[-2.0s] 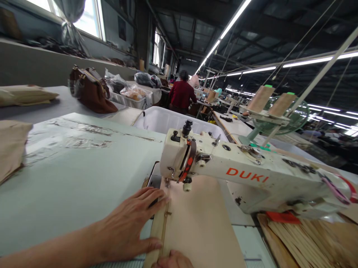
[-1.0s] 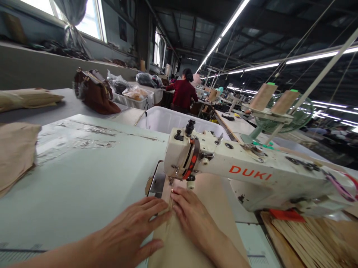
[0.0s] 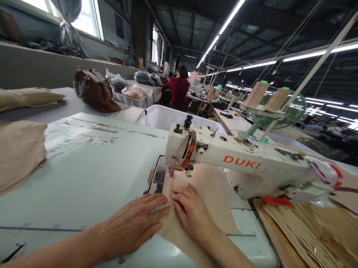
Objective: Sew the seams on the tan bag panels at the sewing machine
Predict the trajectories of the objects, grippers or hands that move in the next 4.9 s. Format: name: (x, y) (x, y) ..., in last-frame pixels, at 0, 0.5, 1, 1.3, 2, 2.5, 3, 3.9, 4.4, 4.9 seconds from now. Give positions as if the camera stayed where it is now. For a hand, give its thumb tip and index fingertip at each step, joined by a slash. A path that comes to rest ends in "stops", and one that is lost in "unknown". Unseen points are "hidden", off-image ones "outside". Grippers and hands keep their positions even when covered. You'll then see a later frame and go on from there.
tan fabric panel with zipper: (196, 203) (196, 188) (198, 182) (198, 181) (182, 209) (188, 225) (192, 208) (193, 210) (169, 227) (142, 263)
left hand: (158, 225)/(177, 213) (162, 206)/(177, 191) (164, 198)/(177, 181) (166, 201)/(178, 180) (162, 195)/(170, 184) (165, 208)/(174, 185) (163, 206)/(175, 180) (163, 203)/(175, 179) unknown
right hand: (176, 200)/(170, 197) (179, 190)/(171, 185) (181, 184)/(172, 179) (182, 185)/(173, 179) (181, 183)/(181, 176) (178, 190)/(174, 177) (176, 190)/(173, 175) (175, 187)/(173, 174) (181, 195)/(183, 180) (202, 209)/(198, 212)

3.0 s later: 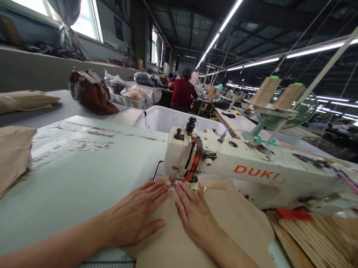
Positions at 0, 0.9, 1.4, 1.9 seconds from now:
tan fabric panel with zipper: (199, 227) (199, 229) (172, 251) outside
right hand: (178, 203)/(175, 185) (178, 200)/(175, 183) (185, 210)/(187, 190) (210, 227)/(206, 231)

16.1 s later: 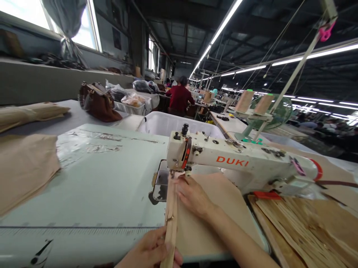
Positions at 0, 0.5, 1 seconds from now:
plain tan fabric panel: (213, 216) (214, 221) (210, 204)
right hand: (179, 192)/(174, 186) (174, 205)/(168, 197) (176, 207)/(168, 196)

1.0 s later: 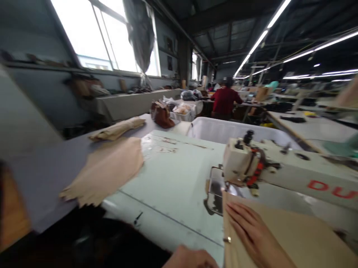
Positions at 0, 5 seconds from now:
plain tan fabric panel: (285, 242) outside
right hand: (231, 224)/(221, 208) (182, 157)/(186, 154)

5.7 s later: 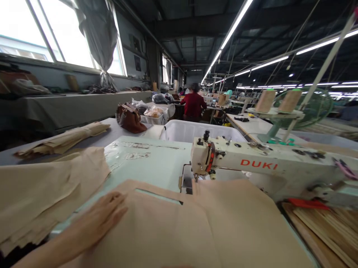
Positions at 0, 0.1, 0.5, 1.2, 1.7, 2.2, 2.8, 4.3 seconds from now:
plain tan fabric panel: (246, 223) (246, 223) (247, 219) (254, 227) (253, 223) (247, 225) (256, 230) (240, 223)
tan zipper strip: hidden (195, 198) (196, 213) hidden hidden hidden hidden hidden
tan fabric panel with slot: (148, 234) (142, 226) (140, 217) (169, 228) (168, 223) (161, 226) (169, 227) (167, 225)
left hand: (127, 214)/(131, 198) (134, 215)/(139, 196) (160, 173)/(159, 163) (197, 192)/(198, 182) (197, 197)/(204, 192) (196, 205)/(193, 209) (196, 200)/(202, 189) (191, 208)/(197, 194)

